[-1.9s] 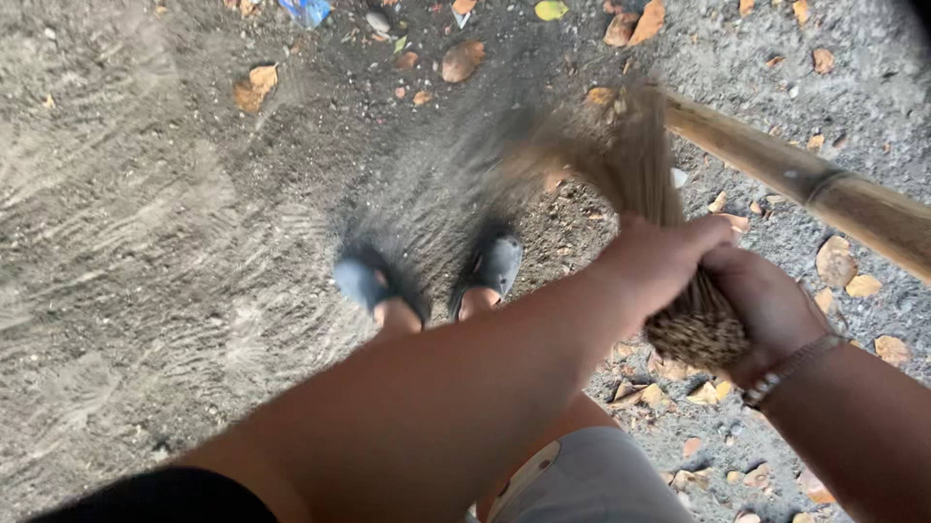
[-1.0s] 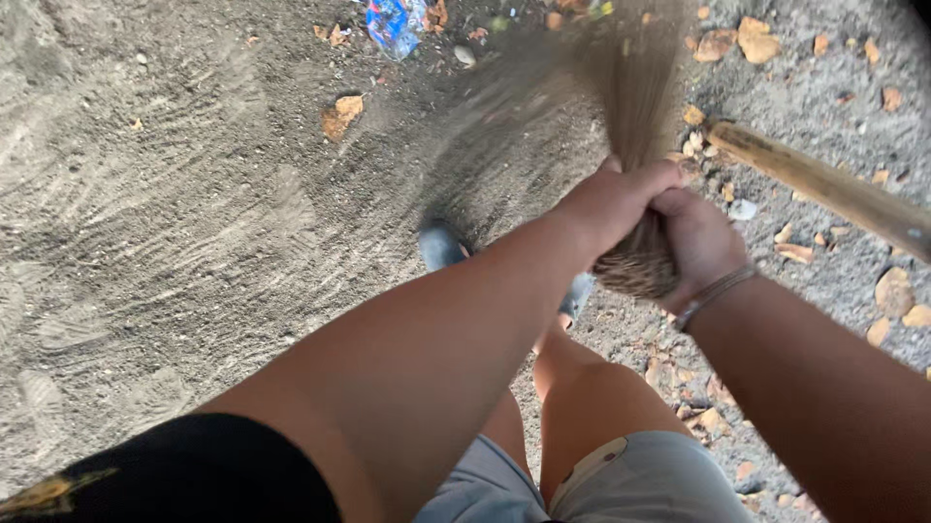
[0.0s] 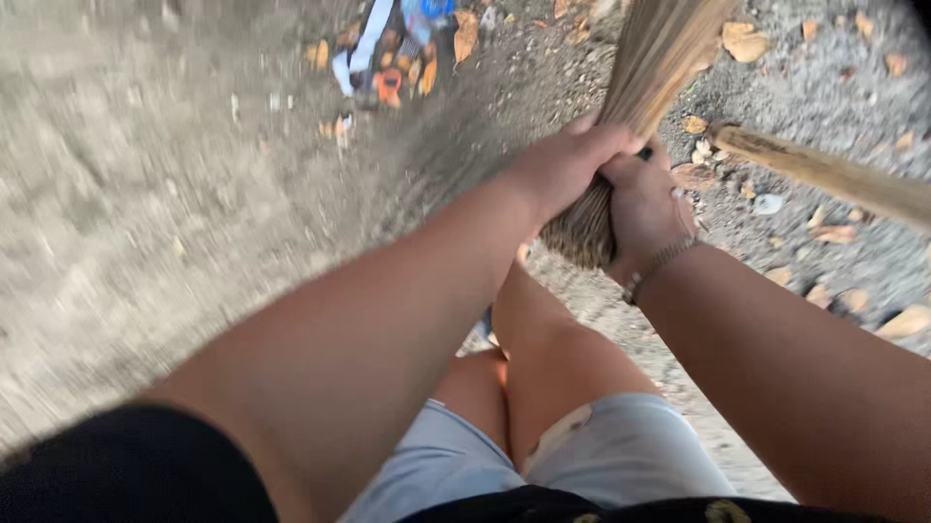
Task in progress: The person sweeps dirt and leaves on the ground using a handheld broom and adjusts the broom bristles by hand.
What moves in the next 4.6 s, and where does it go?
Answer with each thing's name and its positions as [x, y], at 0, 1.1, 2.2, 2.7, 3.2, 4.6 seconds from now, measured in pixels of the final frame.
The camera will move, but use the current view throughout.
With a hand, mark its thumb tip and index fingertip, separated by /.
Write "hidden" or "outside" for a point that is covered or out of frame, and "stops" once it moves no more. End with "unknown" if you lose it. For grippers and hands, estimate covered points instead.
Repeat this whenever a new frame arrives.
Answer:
stick broom: [637, 102] [267, 95] [301, 179] [98, 188] outside outside
left hand: [632, 137]/[640, 126] [305, 72]/[296, 134] [325, 210]/[340, 237] [134, 184]/[144, 216] [59, 8]/[115, 45] outside
right hand: [604, 155]/[616, 131] [309, 118]/[284, 147] [312, 225]/[316, 237] [157, 208]/[149, 224] [68, 42]/[154, 42] outside

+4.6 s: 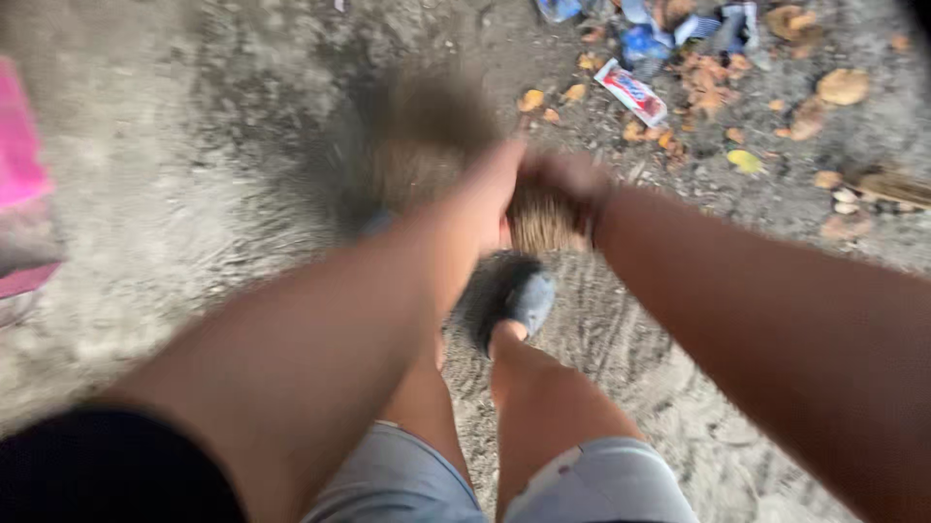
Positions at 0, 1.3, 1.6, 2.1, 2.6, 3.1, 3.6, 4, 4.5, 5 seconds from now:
stick broom: [473, 153] [186, 57] [256, 0] outside outside outside outside outside outside outside
crumpled blue and clear plastic wrapper: [559, 7] [559, 7] [559, 7] [559, 7] [559, 7] [559, 7] [559, 7] [559, 7] [559, 7] outside
left hand: [525, 140]/[549, 161] [207, 54]/[244, 65] outside outside outside outside outside outside outside outside
right hand: [524, 170]/[503, 178] [247, 132]/[262, 124] [307, 9]/[305, 31] outside outside outside outside outside outside outside

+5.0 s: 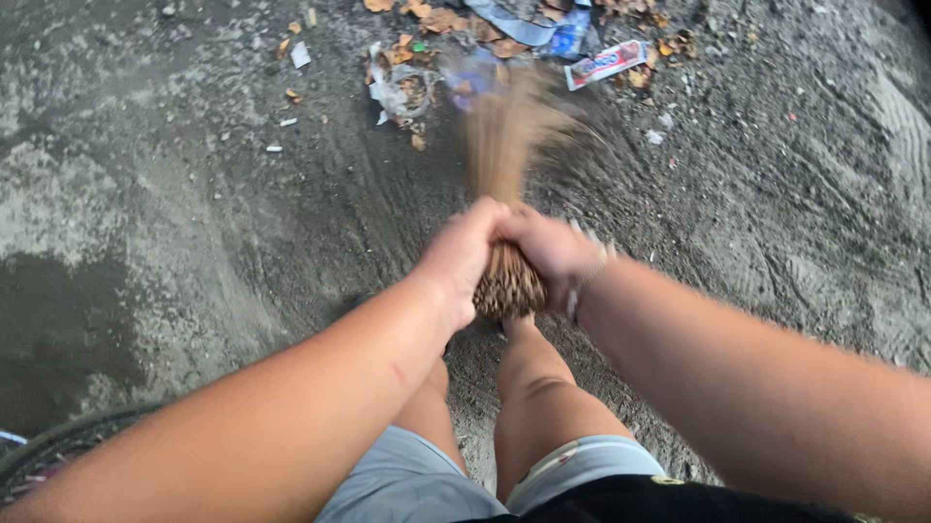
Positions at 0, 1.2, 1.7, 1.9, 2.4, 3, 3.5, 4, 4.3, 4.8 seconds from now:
stick broom: [500, 189] outside outside [839, 29] outside outside outside outside outside outside
crumpled blue and clear plastic wrapper: [471, 81] outside stops
red and white snack wrapper: [607, 64] [607, 64] [607, 64] [607, 64] outside outside outside stops
long grey-blue plastic strip: [509, 20] outside outside stops
left hand: [511, 212]/[529, 224] outside [723, 5]/[720, 18] [808, 53]/[803, 91] outside outside outside outside outside outside
right hand: [485, 224]/[473, 211] outside outside [805, 32]/[759, 44] outside outside outside outside outside outside

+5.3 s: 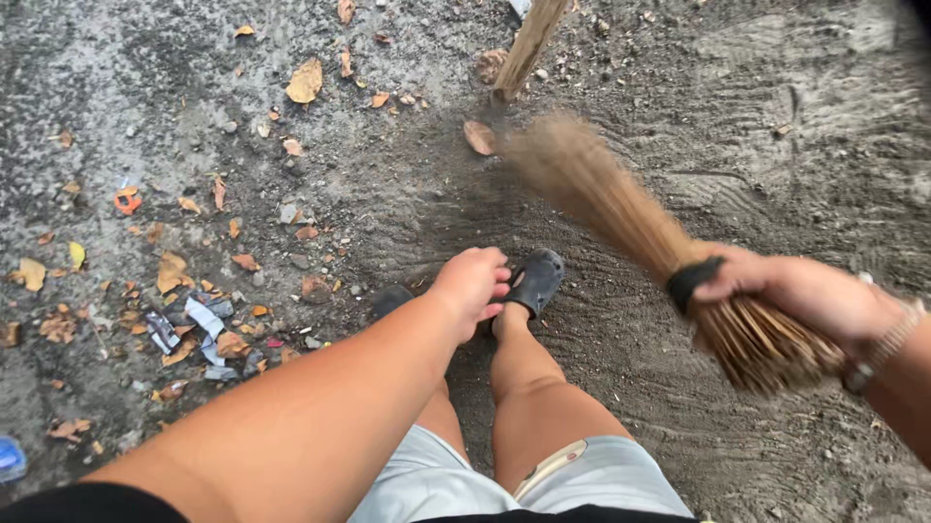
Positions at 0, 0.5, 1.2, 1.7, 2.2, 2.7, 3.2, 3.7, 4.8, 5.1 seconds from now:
stick broom: [652, 244] [508, 260] [444, 310] [521, 464] outside [609, 368] [906, 236] [696, 8] outside outside
left hand: [502, 258]/[503, 260] [510, 254]/[531, 278] [489, 342]/[485, 341] [539, 485]/[555, 487] outside/[333, 522] [628, 393]/[627, 394] [771, 247]/[762, 254] outside outside outside
right hand: [697, 289]/[663, 255] [575, 324]/[549, 280] [488, 401]/[461, 341] outside/[489, 498] outside [635, 426]/[598, 406] [898, 276]/[852, 283] [695, 13]/[651, 13] outside outside

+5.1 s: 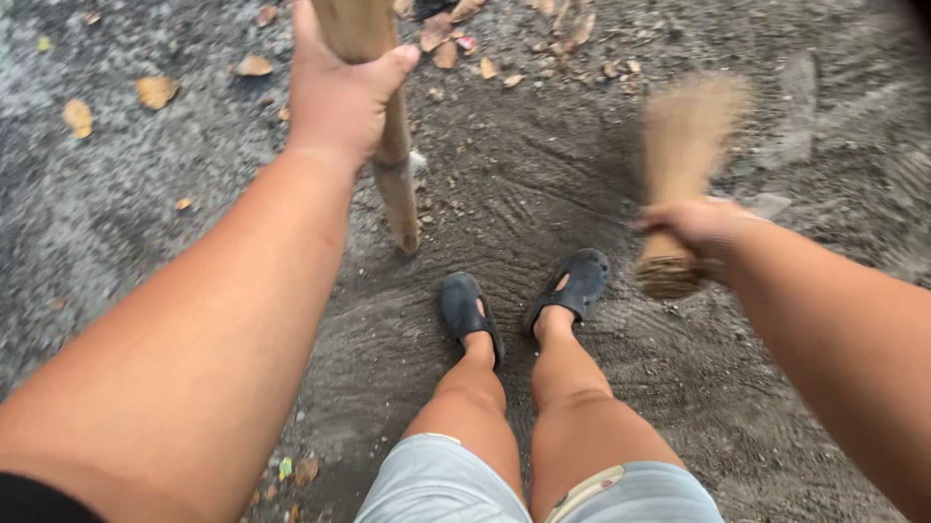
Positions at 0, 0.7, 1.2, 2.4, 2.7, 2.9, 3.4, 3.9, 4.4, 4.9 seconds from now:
stick broom: [681, 182] [784, 100] [510, 209] [896, 441] [835, 412] [774, 361] [601, 414] [233, 408] [295, 311] [235, 329]
left hand: [414, 51]/outside [414, 51]/outside [421, 56]/[350, 3] [647, 9]/outside [542, 73]/[518, 66] [496, 179]/[478, 173] [471, 323]/[463, 302] [224, 339]/[260, 363] [286, 360]/[318, 318] [257, 369]/[237, 342]
right hand: [639, 222]/[652, 228] [736, 159]/[762, 146] [546, 280]/[541, 195] outside/[871, 457] [829, 499]/[838, 465] [804, 442]/[783, 420] [672, 425]/[669, 439] [209, 440]/[253, 472] [304, 326]/[301, 341] [255, 373]/[273, 339]

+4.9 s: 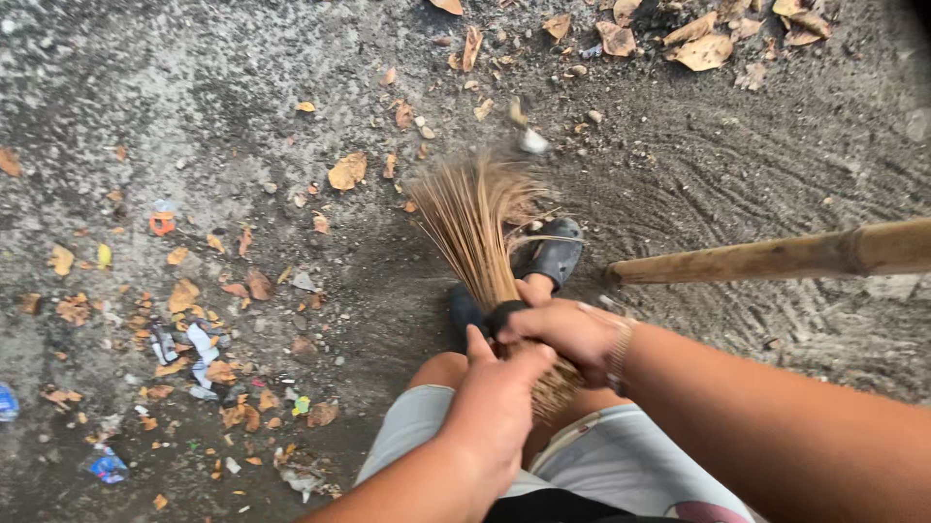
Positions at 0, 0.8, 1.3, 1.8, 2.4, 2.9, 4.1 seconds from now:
stick broom: [490, 283] [535, 317] [327, 278] [438, 256] [518, 180] [777, 111] outside
left hand: [547, 338]/[488, 296] [549, 336]/[564, 356] [352, 339]/[366, 325] [422, 290]/[431, 298] [501, 241]/[515, 259] [540, 112]/[544, 131] [622, 52]/[627, 60]
right hand: [507, 335]/[489, 301] [510, 340]/[512, 321] [354, 405]/[379, 323] [497, 326]/[480, 283] [524, 226]/[513, 208] [738, 141]/[733, 147] outside

